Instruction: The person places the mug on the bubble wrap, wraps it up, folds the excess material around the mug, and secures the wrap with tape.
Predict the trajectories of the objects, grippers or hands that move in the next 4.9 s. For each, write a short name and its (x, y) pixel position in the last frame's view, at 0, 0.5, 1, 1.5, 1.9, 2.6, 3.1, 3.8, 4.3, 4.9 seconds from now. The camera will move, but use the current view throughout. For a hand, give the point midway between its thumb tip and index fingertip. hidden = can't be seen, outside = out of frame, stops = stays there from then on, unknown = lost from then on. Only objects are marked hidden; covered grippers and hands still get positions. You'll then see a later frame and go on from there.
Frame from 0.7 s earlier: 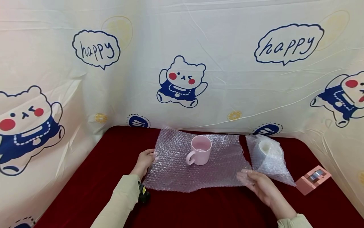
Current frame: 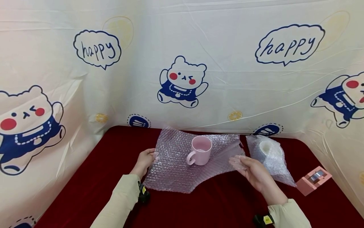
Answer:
bubble wrap sheet: (195, 161) (192, 160) (189, 159) stops
left hand: (149, 153) (149, 152) (149, 152) (149, 153) (149, 153) (149, 154) (149, 154) (149, 154) (149, 154) (155, 146)
right hand: (234, 156) (226, 149) (217, 144) (210, 141) (204, 149) (199, 150) (197, 151) (199, 157) stops

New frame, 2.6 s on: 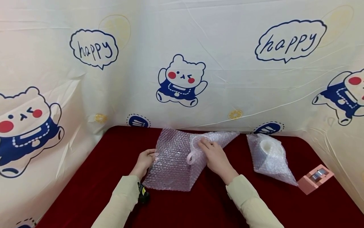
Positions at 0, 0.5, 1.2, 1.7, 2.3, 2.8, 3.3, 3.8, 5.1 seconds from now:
bubble wrap sheet: (187, 158) (187, 159) (186, 158) (186, 158) (186, 158) (187, 158) (189, 159) (193, 160) (194, 160)
left hand: (149, 154) (149, 154) (149, 154) (149, 154) (154, 146) (166, 141) (175, 136) (190, 139) (193, 140)
right hand: (198, 149) (197, 151) (199, 157) stops

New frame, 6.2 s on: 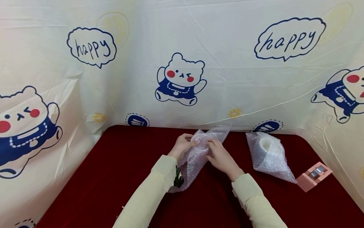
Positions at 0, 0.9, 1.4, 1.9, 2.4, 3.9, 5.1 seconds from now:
right hand: (201, 151) (205, 148) (214, 142) (218, 145) (219, 143) (210, 132) (202, 134)

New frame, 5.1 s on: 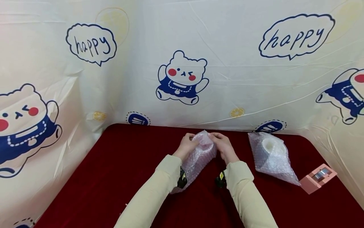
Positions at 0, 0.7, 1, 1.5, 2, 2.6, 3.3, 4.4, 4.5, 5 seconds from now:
left hand: (192, 139) (184, 143) (173, 156) (174, 165) (177, 166) (175, 155) (180, 154) (191, 144) (192, 144) (194, 143)

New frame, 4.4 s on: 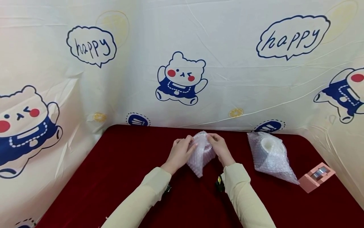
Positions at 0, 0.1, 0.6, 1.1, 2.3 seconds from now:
left hand: (191, 144) (191, 144) (193, 143) (195, 137) (200, 138)

